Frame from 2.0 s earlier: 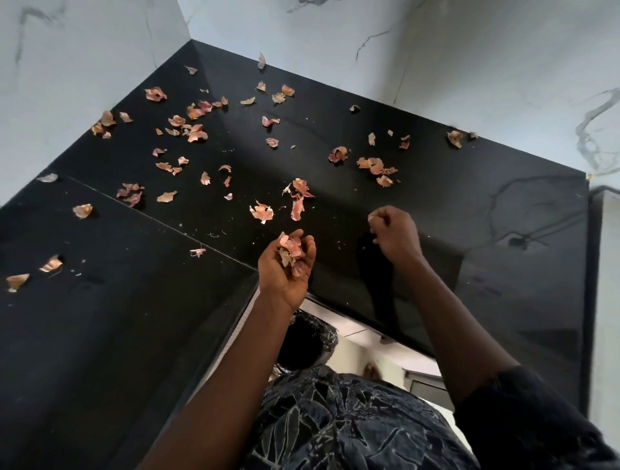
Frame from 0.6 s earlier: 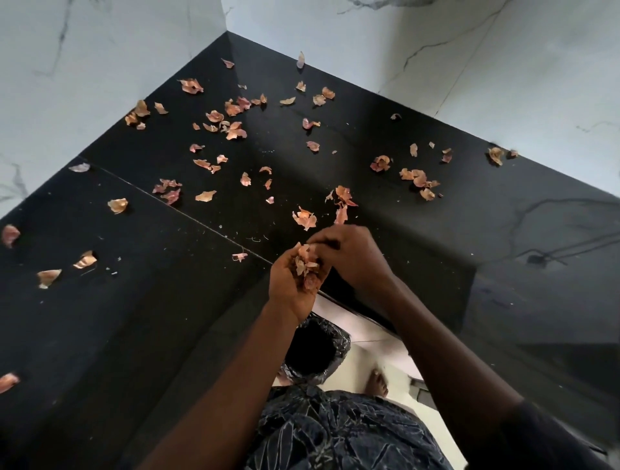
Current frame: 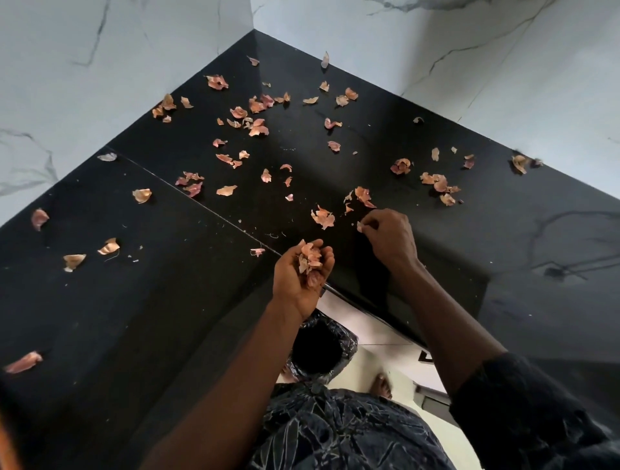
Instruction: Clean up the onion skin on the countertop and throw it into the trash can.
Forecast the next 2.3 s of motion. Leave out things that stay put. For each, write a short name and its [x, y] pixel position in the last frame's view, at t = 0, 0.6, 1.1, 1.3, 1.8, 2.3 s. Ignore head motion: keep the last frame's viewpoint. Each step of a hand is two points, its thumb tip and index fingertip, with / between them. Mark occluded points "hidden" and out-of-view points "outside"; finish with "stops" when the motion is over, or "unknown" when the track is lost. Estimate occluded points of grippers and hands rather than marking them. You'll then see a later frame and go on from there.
orange-pink onion skin: [363, 196] [363, 196] [363, 204] [369, 208] hidden hidden
right hand: [363, 226]/[360, 224] [345, 210]/[342, 212] [371, 203]/[364, 203] [378, 207]/[371, 207] [318, 238]/[312, 235] [317, 242]/[313, 236]

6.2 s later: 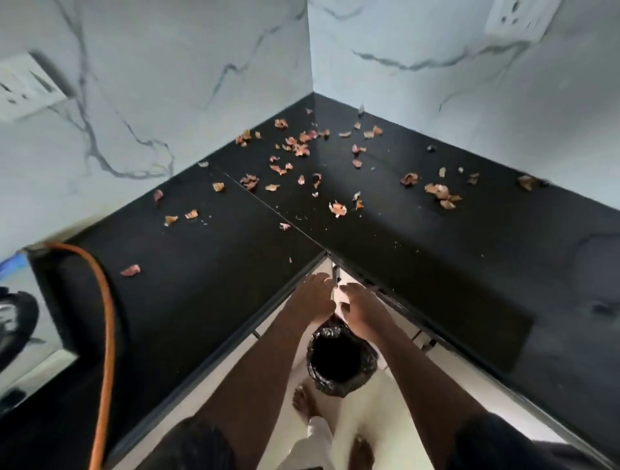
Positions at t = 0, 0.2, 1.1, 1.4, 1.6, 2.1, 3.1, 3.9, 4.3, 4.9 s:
ragged pink onion skin: [337, 208] [337, 208] [315, 197] hidden hidden hidden hidden hidden hidden hidden
bunch of onion skins: hidden hidden hidden hidden [331, 194] [320, 196] [324, 197] [264, 187] [238, 203] [276, 212]
small pink onion skin scrap: [285, 226] [285, 226] [285, 226] [285, 226] [285, 226] [285, 226] [285, 226] [285, 226] [279, 215] [270, 199]
pale onion skin sliver: [356, 196] [356, 196] [356, 196] [356, 196] [356, 196] [353, 203] [323, 184] hidden hidden hidden
right hand: [340, 305]/[338, 290] [348, 272]/[346, 253] [345, 197]/[340, 196] [326, 182]/[323, 187] [348, 167]/[343, 164] [354, 206]/[350, 196] [325, 173]/[319, 175] [308, 217]/[306, 209] [276, 228]/[271, 226] [272, 191]/[266, 190]

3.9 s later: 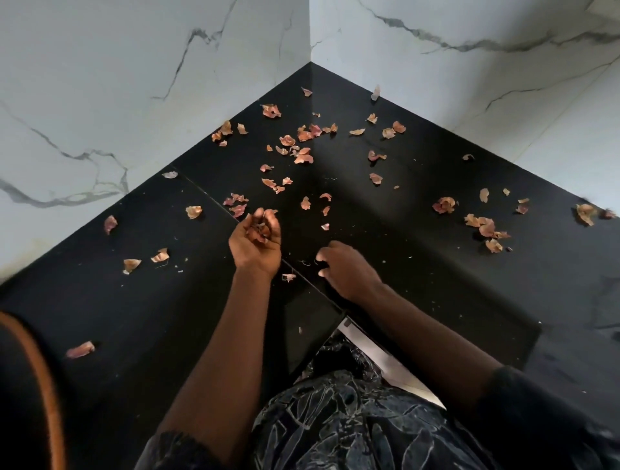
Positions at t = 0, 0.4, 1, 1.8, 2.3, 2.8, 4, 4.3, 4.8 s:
bunch of onion skins: [260, 231] [225, 257] [277, 264] [265, 262] [273, 264] stops
small pink onion skin scrap: [289, 277] [282, 267] [270, 251] hidden hidden hidden hidden hidden hidden
tiny pink onion skin flake: [325, 227] [325, 227] [325, 227] [305, 239] hidden hidden hidden hidden hidden
small reddish onion skin flake: [325, 210] [325, 210] [325, 210] [325, 210] [323, 219] [321, 229] hidden hidden hidden
curved pink onion skin: [325, 197] [325, 197] [325, 197] [325, 197] [325, 197] [325, 197] [322, 198] [313, 221] hidden
left hand: [254, 219]/[264, 211] [217, 245]/[227, 237] [272, 248]/[282, 241] [259, 247]/[274, 243] [267, 248]/[280, 242] stops
right hand: [320, 268]/[316, 255] [278, 281]/[270, 277] [272, 244]/[264, 241] [307, 239]/[301, 239] [279, 226]/[275, 221] [322, 231]/[320, 230] [324, 211]/[319, 202] [315, 221]/[310, 222] [287, 218]/[276, 213]

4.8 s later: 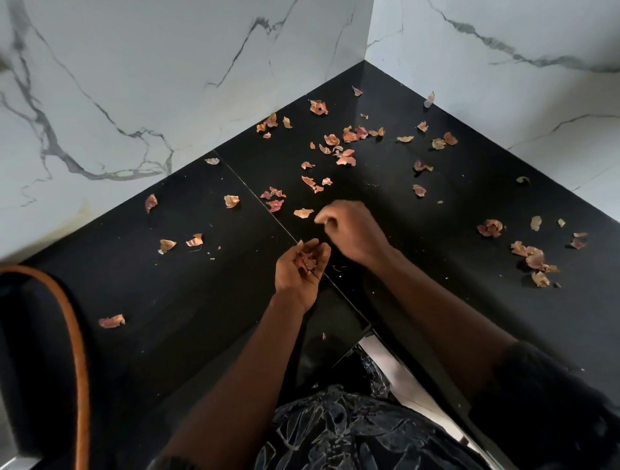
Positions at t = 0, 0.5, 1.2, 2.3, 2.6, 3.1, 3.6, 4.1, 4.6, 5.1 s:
bunch of onion skins: [307, 261] [300, 259] [289, 263] [389, 277] [420, 282] [438, 298] [459, 310] [457, 315] [462, 319] [458, 326]
oval pink onion skin: [341, 219] [339, 232] hidden hidden hidden hidden hidden hidden hidden hidden
flat peach onion skin: [303, 213] [303, 213] [300, 213] [387, 275] hidden hidden hidden hidden hidden hidden
tan curled onion skin: [541, 279] [541, 279] [541, 279] [541, 279] [530, 283] [511, 290] [482, 309] hidden hidden hidden
left hand: [304, 246]/[318, 243] [296, 243]/[312, 240] [284, 250]/[298, 244] [387, 263]/[403, 264] [421, 267]/[437, 269] [441, 280]/[457, 283] [459, 293]/[478, 299] [459, 295]/[478, 302] [465, 301]/[483, 308] [460, 303]/[480, 310]
right hand: [327, 221]/[317, 215] [339, 233]/[336, 230] [305, 226]/[294, 201] [434, 259]/[425, 254] [545, 282]/[537, 278] [516, 295]/[507, 290] [497, 309]/[488, 296] [550, 307]/[548, 297] [532, 312]/[529, 315] [474, 314]/[468, 307]

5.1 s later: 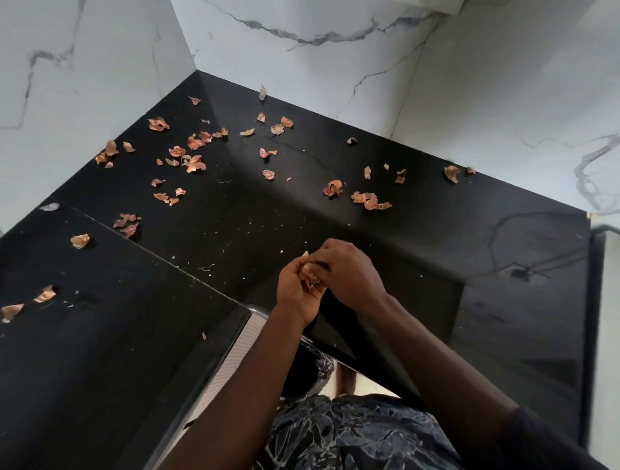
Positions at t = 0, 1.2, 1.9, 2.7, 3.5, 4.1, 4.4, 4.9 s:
bunch of onion skins: [309, 278] [315, 272] [301, 271] [295, 269] [286, 270] [280, 270] [277, 267] [286, 269]
large pink onion skin: [371, 202] [371, 202] [351, 226] [299, 264] hidden hidden hidden hidden
orange onion skin piece: [358, 198] [358, 198] [358, 198] [357, 198] [310, 237] [269, 271] hidden hidden
red-brown curled onion skin: [333, 188] [333, 188] [333, 188] [333, 188] [333, 188] [331, 189] [351, 196] hidden
left hand: [307, 259]/[320, 258] [311, 257]/[327, 255] [297, 254]/[314, 252] [285, 256]/[304, 253] [276, 254]/[299, 246] [261, 260]/[285, 257] [259, 255]/[283, 253] [284, 252]/[304, 249]
right hand: [310, 263]/[307, 259] [331, 254]/[323, 248] [354, 229]/[352, 231] [357, 200]/[354, 188] [275, 259]/[269, 258] [347, 203]/[328, 186] [356, 189]/[351, 190] [287, 253]/[277, 245]

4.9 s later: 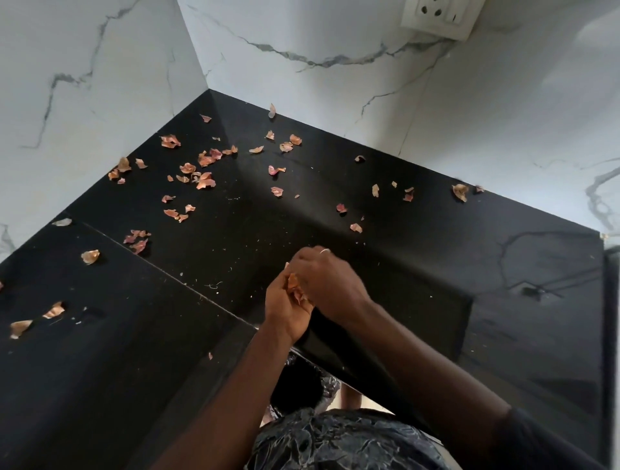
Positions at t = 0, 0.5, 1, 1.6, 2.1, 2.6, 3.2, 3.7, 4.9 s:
bunch of onion skins: [294, 288] [292, 282] [290, 278] [279, 285] [279, 285] [280, 287] stops
small dark red onion skin: [341, 208] [341, 208] [341, 208] [341, 208] [341, 208] [341, 208] [332, 239] [283, 266] hidden
small pale pink onion skin: [356, 228] [356, 228] [340, 258] hidden hidden hidden hidden hidden hidden
narrow beige onion skin: [375, 190] [375, 190] [375, 190] [375, 190] [375, 190] [375, 190] [375, 190] [375, 190] [287, 267]
left hand: [292, 271]/[312, 268] [277, 268]/[300, 268] [277, 264]/[300, 264] [265, 271]/[291, 271] [266, 272]/[289, 270] [267, 272]/[290, 270] [261, 274]/[286, 273] [269, 273]/[290, 268] [267, 278]/[291, 273]
right hand: [296, 273]/[286, 265] [362, 229]/[366, 215] [341, 254]/[342, 258] [338, 232]/[335, 230] [305, 256]/[297, 254] [307, 237]/[300, 232] [336, 238]/[330, 240] [287, 260]/[286, 263] [293, 261]/[283, 260]

